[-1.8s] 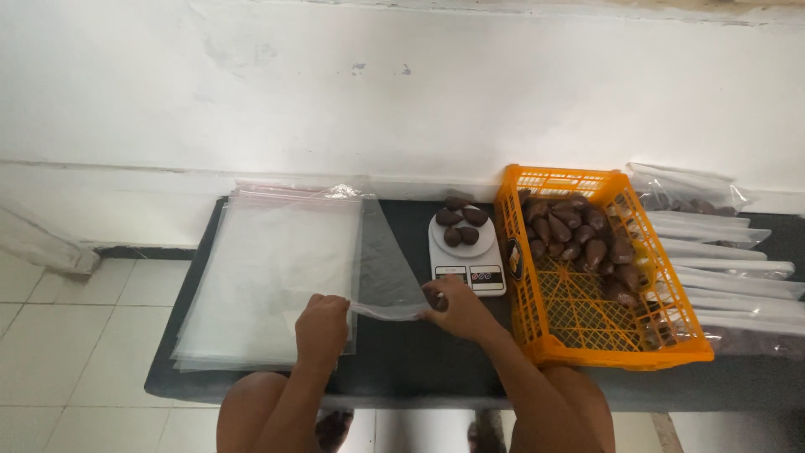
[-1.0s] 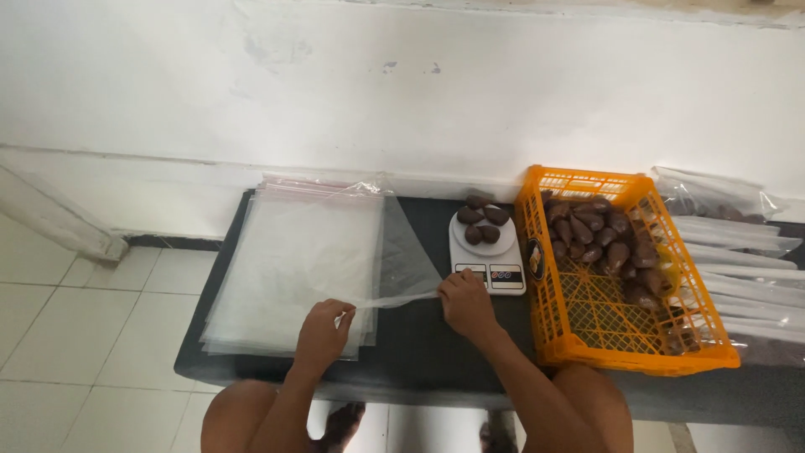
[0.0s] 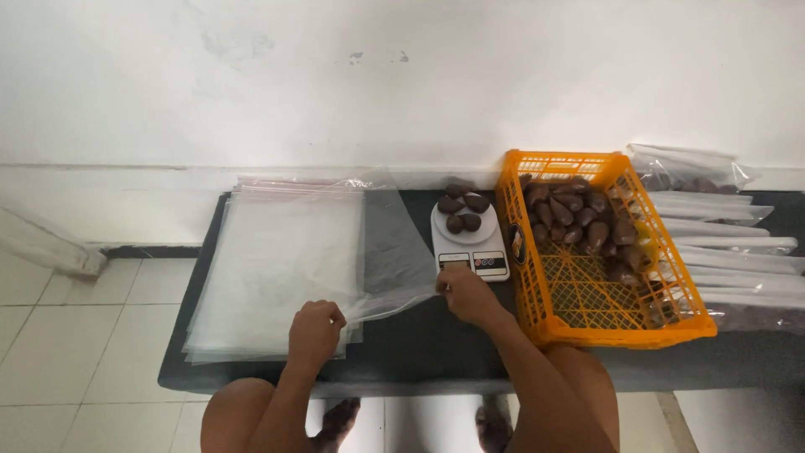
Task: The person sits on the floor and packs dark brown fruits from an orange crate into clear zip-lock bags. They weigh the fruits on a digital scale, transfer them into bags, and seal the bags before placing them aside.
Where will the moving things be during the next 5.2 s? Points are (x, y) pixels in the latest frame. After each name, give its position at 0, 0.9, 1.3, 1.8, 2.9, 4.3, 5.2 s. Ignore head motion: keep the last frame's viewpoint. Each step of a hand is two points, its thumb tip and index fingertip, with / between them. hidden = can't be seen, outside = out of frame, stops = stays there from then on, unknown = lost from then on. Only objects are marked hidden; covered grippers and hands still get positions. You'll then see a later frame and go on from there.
left hand: (342, 321)/(338, 322) (322, 315)/(318, 314) (324, 308)/(320, 308) (333, 310)/(312, 308) (318, 303)/(314, 308) (305, 293)/(294, 284) (342, 280)/(343, 282)
right hand: (445, 293)/(443, 293) (445, 286)/(443, 286) (442, 289)/(438, 287) (434, 290)/(430, 291) (420, 288)/(423, 280) (445, 261)/(454, 255) (464, 246)/(464, 257)

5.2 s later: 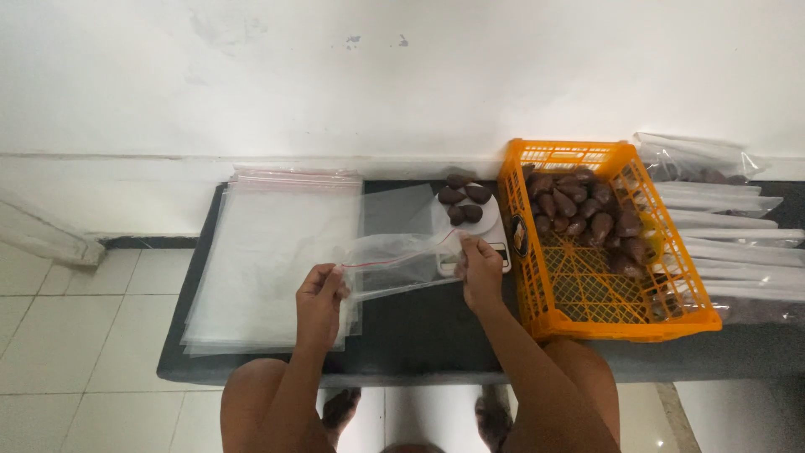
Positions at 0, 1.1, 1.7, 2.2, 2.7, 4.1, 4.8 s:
left hand: (340, 271)/(340, 273) (315, 273)/(305, 262) (313, 283)/(296, 260) (307, 277)/(307, 265) (317, 273)/(306, 255) (326, 278)/(325, 271) (322, 276)/(317, 269)
right hand: (463, 236)/(464, 248) (471, 244)/(463, 237) (465, 250)/(469, 248) (458, 244)/(463, 241) (470, 237)/(473, 232) (478, 255)/(479, 242) (476, 249)/(478, 236)

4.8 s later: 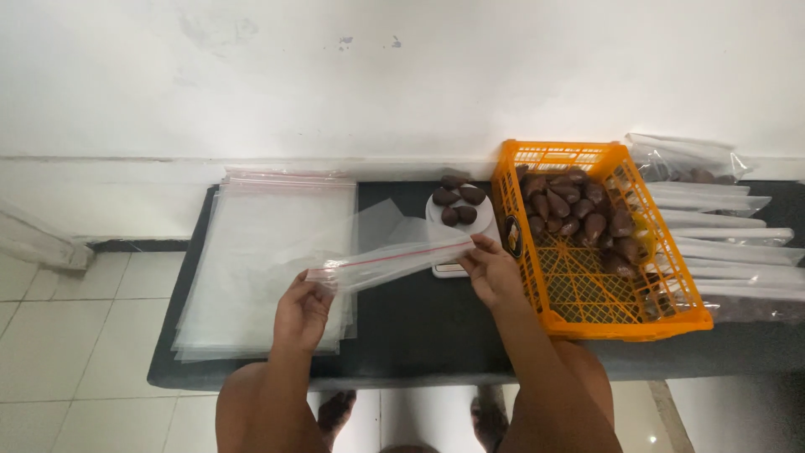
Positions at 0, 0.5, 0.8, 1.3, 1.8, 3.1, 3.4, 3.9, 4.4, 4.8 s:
clear zip-lock bag: (390, 252) (395, 268) (393, 271) (388, 254) (393, 248) (397, 270) (389, 266) (394, 260) (390, 269) (387, 263)
left hand: (316, 279)/(311, 272) (328, 285)/(323, 296) (310, 293)/(305, 301) (310, 282)/(304, 268) (318, 280)/(311, 258) (313, 283)/(311, 290) (316, 285)/(313, 274) (315, 277)/(317, 267) (311, 285)/(312, 263) (298, 277)/(303, 261)
right hand: (471, 250)/(472, 237) (461, 247)/(457, 245) (475, 251)/(481, 258) (468, 248)/(465, 239) (475, 246)/(477, 231) (472, 242)/(480, 251) (465, 256)/(460, 245) (474, 241)/(470, 234) (471, 255)/(465, 244) (470, 252)/(466, 242)

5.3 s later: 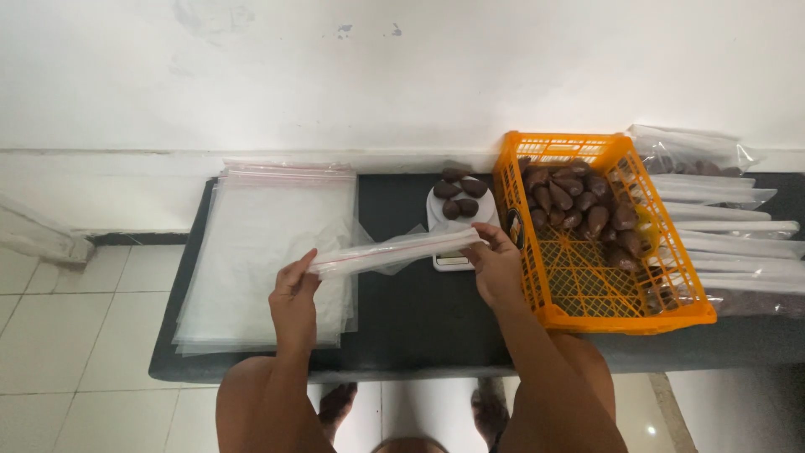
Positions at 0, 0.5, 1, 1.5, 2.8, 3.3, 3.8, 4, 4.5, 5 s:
clear zip-lock bag: (394, 252) (393, 263) (391, 274) (398, 255) (407, 268) (414, 264) (412, 263) (404, 257) (389, 250) (388, 257)
left hand: (313, 274)/(311, 253) (316, 279)/(313, 275) (310, 276)/(307, 288) (320, 272)/(314, 262) (335, 278)/(336, 281) (340, 287)/(340, 284) (346, 287)/(343, 281) (333, 276)/(326, 268) (306, 270)/(294, 262) (306, 271)/(297, 262)
right hand: (470, 241)/(473, 224) (465, 241)/(468, 231) (458, 245)/(457, 253) (478, 246)/(478, 228) (482, 241)/(478, 257) (497, 239)/(501, 252) (496, 235)/(498, 248) (468, 249)/(474, 243) (462, 244)/(461, 235) (464, 250)/(463, 240)

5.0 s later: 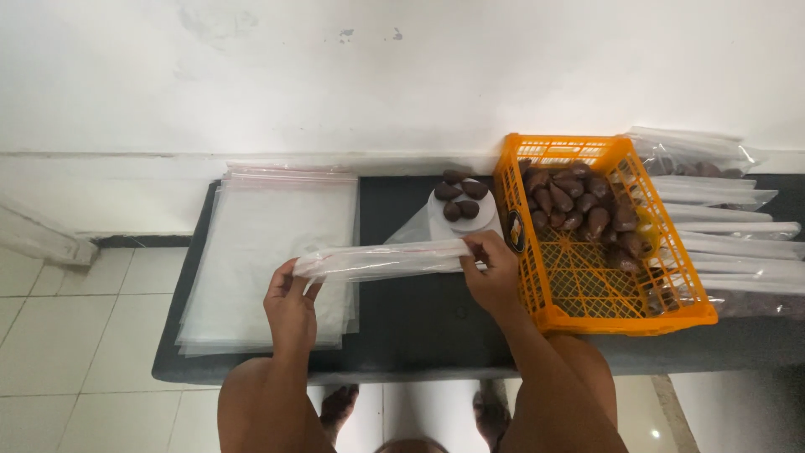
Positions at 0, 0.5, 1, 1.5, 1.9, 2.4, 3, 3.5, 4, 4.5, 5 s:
clear zip-lock bag: (390, 257) (391, 246) (399, 266) (391, 274) (399, 273) (395, 259) (389, 244) (398, 251) (390, 260) (407, 271) (396, 274)
left hand: (309, 271)/(300, 262) (308, 272)/(301, 261) (327, 282)/(326, 271) (319, 287)/(316, 294) (317, 289)/(317, 294) (323, 276)/(318, 261) (311, 272)/(305, 253) (323, 275)/(317, 261) (315, 283)/(307, 272) (342, 281)/(339, 275) (315, 278)/(311, 287)
right hand: (465, 250)/(464, 239) (469, 250)/(473, 228) (471, 245)/(472, 235) (463, 253)/(455, 259) (481, 246)/(483, 254) (459, 253)/(463, 246) (469, 240)/(469, 230) (475, 245)/(478, 231) (462, 245)/(459, 235) (468, 239)/(469, 233) (469, 250)/(466, 251)

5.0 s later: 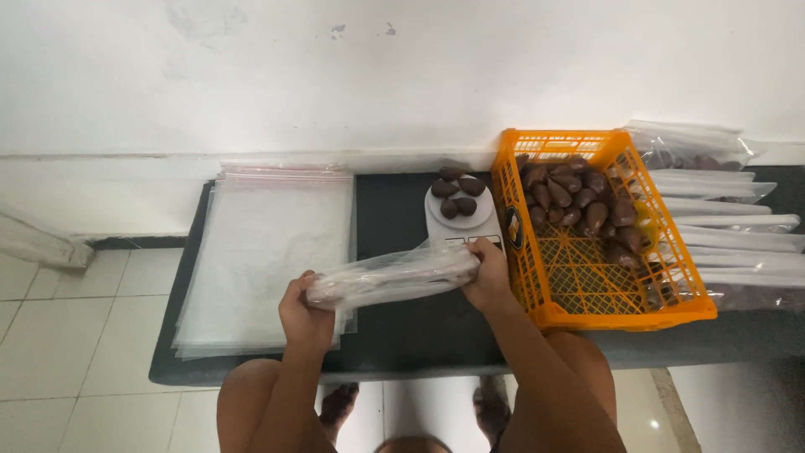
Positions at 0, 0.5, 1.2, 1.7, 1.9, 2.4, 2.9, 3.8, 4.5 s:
clear zip-lock bag: (394, 274) (402, 262) (435, 291) (422, 305) (421, 301) (435, 311) (438, 309) (432, 308) (429, 313)
dark brown fruit: (465, 205) (465, 205) (465, 205) (465, 205) (465, 205) (465, 205) (465, 205) (461, 215) (424, 305)
left hand: (312, 280)/(308, 289) (323, 280)/(319, 272) (413, 330)/(435, 309) (415, 320)/(412, 320) (414, 315)/(408, 315) (438, 351)/(429, 313) (423, 309)/(419, 307) (396, 277)/(396, 269) (389, 292)/(386, 283)
right hand: (467, 248)/(464, 250) (475, 249)/(472, 230) (488, 259)/(476, 259) (448, 290)/(442, 278) (439, 314)/(432, 316) (450, 340)/(442, 273) (460, 254)/(462, 236) (465, 226)/(460, 206) (439, 314)/(416, 294)

